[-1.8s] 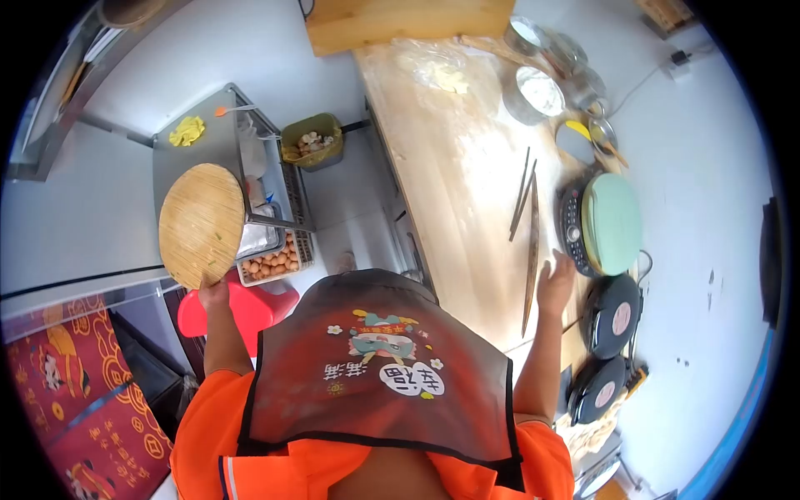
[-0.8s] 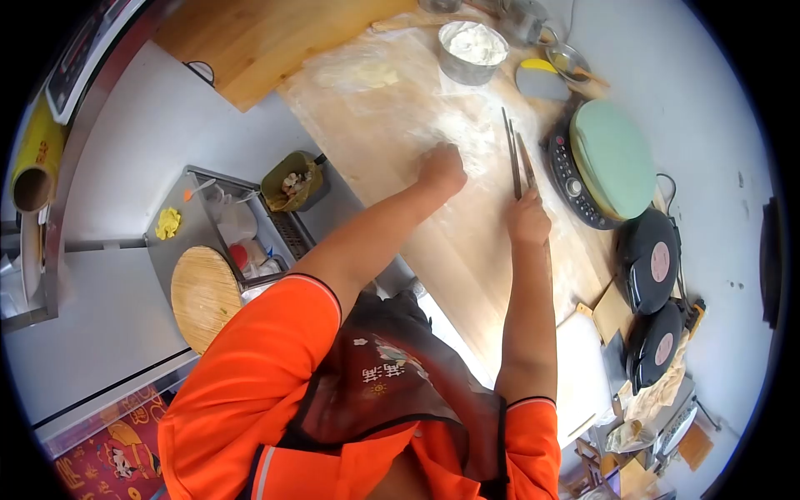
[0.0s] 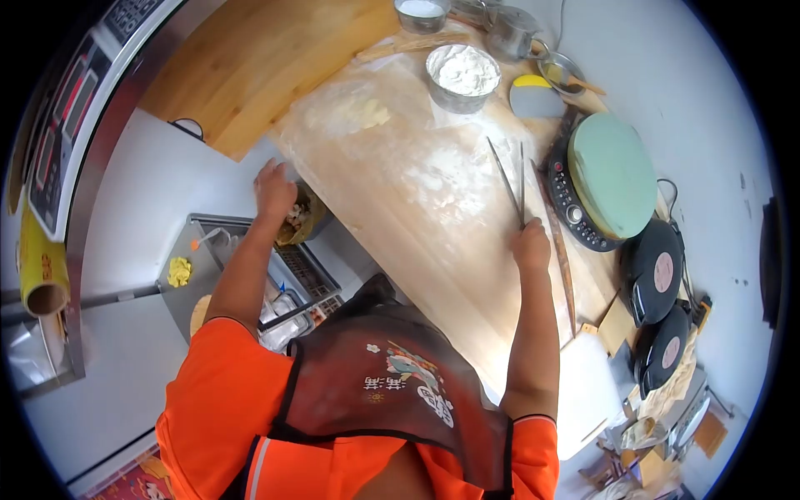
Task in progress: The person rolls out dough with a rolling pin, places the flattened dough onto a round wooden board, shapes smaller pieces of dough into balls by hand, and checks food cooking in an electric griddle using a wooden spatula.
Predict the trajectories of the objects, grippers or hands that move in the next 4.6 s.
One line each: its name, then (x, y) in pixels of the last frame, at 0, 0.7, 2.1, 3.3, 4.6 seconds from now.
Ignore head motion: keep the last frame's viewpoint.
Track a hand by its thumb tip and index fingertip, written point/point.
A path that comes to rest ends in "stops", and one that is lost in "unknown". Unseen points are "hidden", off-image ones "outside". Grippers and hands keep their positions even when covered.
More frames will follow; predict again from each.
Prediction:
pair of long dark chopsticks: (514, 184) (478, 191) (467, 191) (408, 67) (391, 77)
left hand: (284, 179)/(281, 163) (484, 206)/(485, 213) (479, 221)/(476, 216) (390, 79)/(395, 74) (373, 129)/(376, 115)
right hand: (521, 233)/(530, 227) (481, 242)/(488, 239) (489, 237)/(499, 240) (418, 235)/(421, 228) (370, 127)/(378, 110)

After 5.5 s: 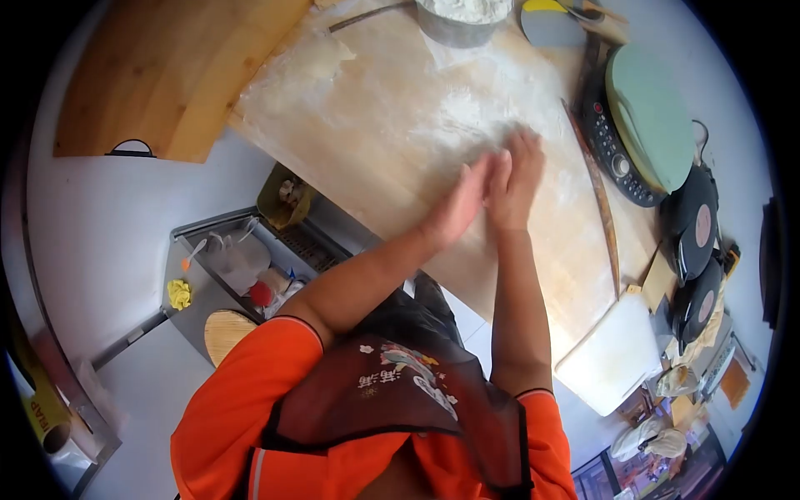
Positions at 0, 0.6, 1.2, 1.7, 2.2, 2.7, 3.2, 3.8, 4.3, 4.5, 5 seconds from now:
tapered wooden rolling pin: (600, 194) (600, 194) (600, 194) (600, 194) (600, 194) (563, 270) (577, 291) (578, 287) (580, 288) (573, 284) (584, 294)
piece of white dough: hidden hidden hidden hidden (509, 211) (527, 238) (563, 237) (533, 206) (504, 179) (504, 179) (518, 198)
left hand: (463, 164)/(488, 154) (440, 168)/(470, 153) (439, 173)/(467, 151) (445, 167)/(472, 153) (501, 106)/(517, 69) (496, 180)/(535, 156) (489, 177)/(479, 112) (429, 167)/(419, 111) (459, 6)/outside (482, 47)/(491, 39) (511, 210)/(532, 180)
right hand: (502, 156)/(514, 139) (478, 193)/(490, 161) (459, 196)/(467, 160) (478, 183)/(497, 153) (511, 220)/(522, 195) (550, 242)/(536, 219) (580, 236)/(558, 212) (486, 190)/(500, 162) (572, 296)/(581, 284) (551, 312)/(578, 307) (559, 330)/(569, 324)

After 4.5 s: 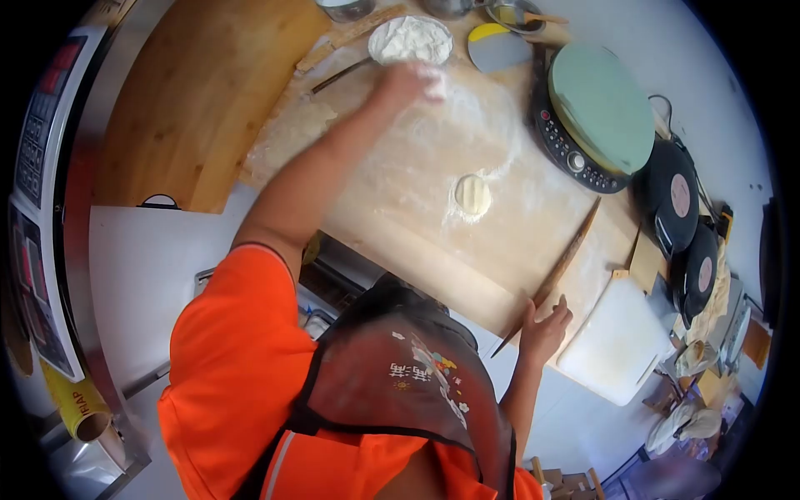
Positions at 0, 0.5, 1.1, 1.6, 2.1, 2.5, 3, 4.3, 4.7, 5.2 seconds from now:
tapered wooden rolling pin: (554, 276) (569, 285) (507, 260) (489, 248) (487, 265) (498, 247) (495, 252) (517, 203) (505, 209) (508, 204)
piece of white dough: (471, 195) (486, 209) (478, 248) (481, 239) (483, 239) (485, 235) (485, 234) (489, 219) stops
left hand: (432, 86)/(439, 76) (483, 220)/(495, 190) (479, 262)/(476, 220) (470, 221)/(471, 182) (463, 232)/(463, 189) (476, 203)/(471, 162) (467, 211)/(467, 171) (490, 143)/(492, 111) (480, 145)/(482, 114) (473, 143)/(475, 111)
right hand: (537, 305)/(562, 296) (550, 321)/(560, 315) (528, 293)/(529, 278) (523, 263)/(541, 238) (519, 292)/(536, 263) (537, 274)/(559, 246) (533, 284)/(552, 254) (559, 240)/(575, 214) (548, 257)/(564, 229) (553, 248)/(566, 218)

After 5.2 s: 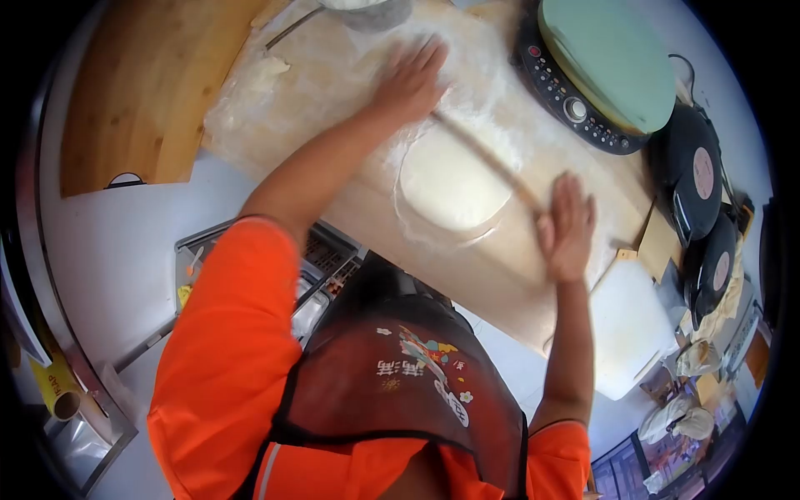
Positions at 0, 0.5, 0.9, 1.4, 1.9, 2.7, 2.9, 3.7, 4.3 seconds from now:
tapered wooden rolling pin: (488, 157) (482, 160) (533, 244) (490, 221) (570, 248) (537, 246) (489, 219) (485, 213) (514, 270)
piece of white dough: (456, 175) (457, 170) (467, 170) (465, 175) (566, 203) (559, 207) (497, 175) (477, 174) (540, 209)
left hand: (446, 86)/(447, 48) (437, 93)/(434, 55) (440, 211)/(450, 202) (441, 261)/(460, 246) (453, 175)/(466, 127) (457, 217)/(488, 178) (388, 154)/(393, 109) (503, 138)/(516, 108) (562, 276)/(590, 248)
right hand: (544, 215)/(562, 179) (534, 221)/(553, 186) (565, 326)/(570, 314) (526, 290)/(529, 284) (561, 336)/(559, 331) (511, 318)/(518, 315) (489, 302)/(498, 294) (509, 302)/(514, 273) (482, 354)/(498, 333)

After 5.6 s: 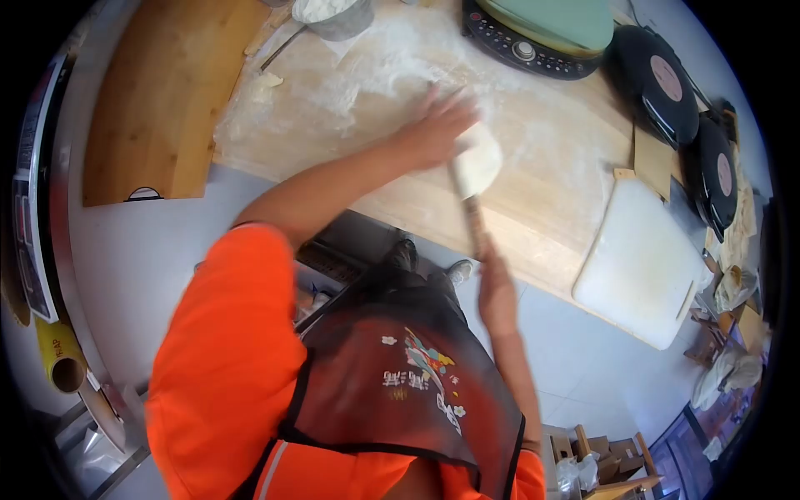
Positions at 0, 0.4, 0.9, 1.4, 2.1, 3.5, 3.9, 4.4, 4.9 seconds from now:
tapered wooden rolling pin: (468, 194) (532, 212) (487, 163) (457, 214) (503, 200) (478, 196) (452, 207) (484, 189) (504, 194)
piece of white dough: (476, 157) (535, 154) (495, 150) (474, 156) (497, 153) (487, 160) (459, 177) (523, 170) (519, 165)
left hand: (466, 144)/(476, 115) (596, 230)/(624, 204) (445, 136)/(446, 147) (419, 213)/(448, 184) (548, 206)/(568, 176) (466, 166)/(483, 139) (459, 215)/(481, 184) (497, 180)/(506, 153) (514, 121)/(514, 100)
right hand: (484, 269)/(490, 237) (514, 308)/(528, 277) (510, 250)/(513, 221) (509, 307)/(499, 277) (505, 305)/(516, 276) (540, 275)/(534, 242) (461, 299)/(473, 265) (461, 278)/(483, 247) (554, 280)/(552, 249)

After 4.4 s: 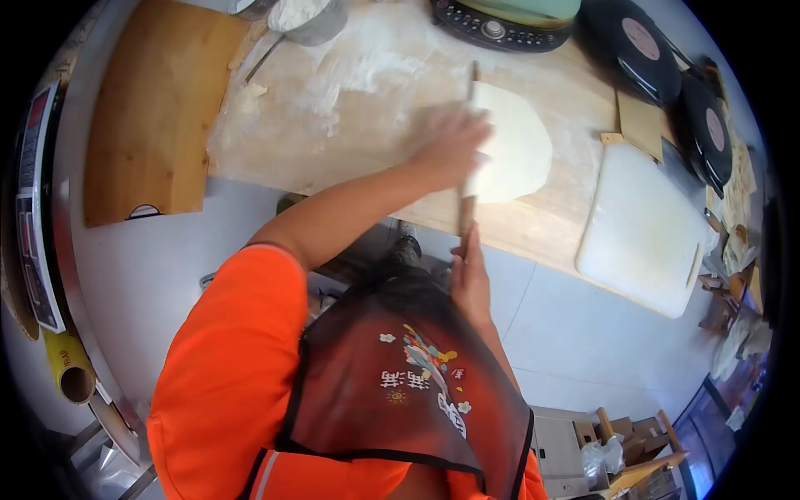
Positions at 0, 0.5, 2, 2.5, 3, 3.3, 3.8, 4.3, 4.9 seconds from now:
tapered wooden rolling pin: (470, 169) (492, 171) (468, 161) (503, 168) (505, 158) (447, 192) (483, 181) (501, 173) (492, 169)
piece of white dough: (506, 144) (501, 139) (511, 134) (515, 131) (513, 134) (460, 157) (517, 153) (506, 139) (500, 145)
left hand: (482, 158)/(488, 130) (491, 97)/(489, 78) (458, 124)/(451, 123) (505, 156)/(521, 131) (526, 117)/(536, 93) (445, 217)/(472, 185) (498, 168)/(502, 136) (452, 98)/(455, 100) (510, 131)/(516, 100)
right hand: (458, 260)/(477, 227) (553, 252)/(547, 220) (458, 243)/(472, 210) (550, 255)/(544, 222) (554, 245)/(552, 210) (469, 289)/(471, 257) (491, 285)/(500, 252) (567, 241)/(559, 210) (557, 242)/(548, 206)

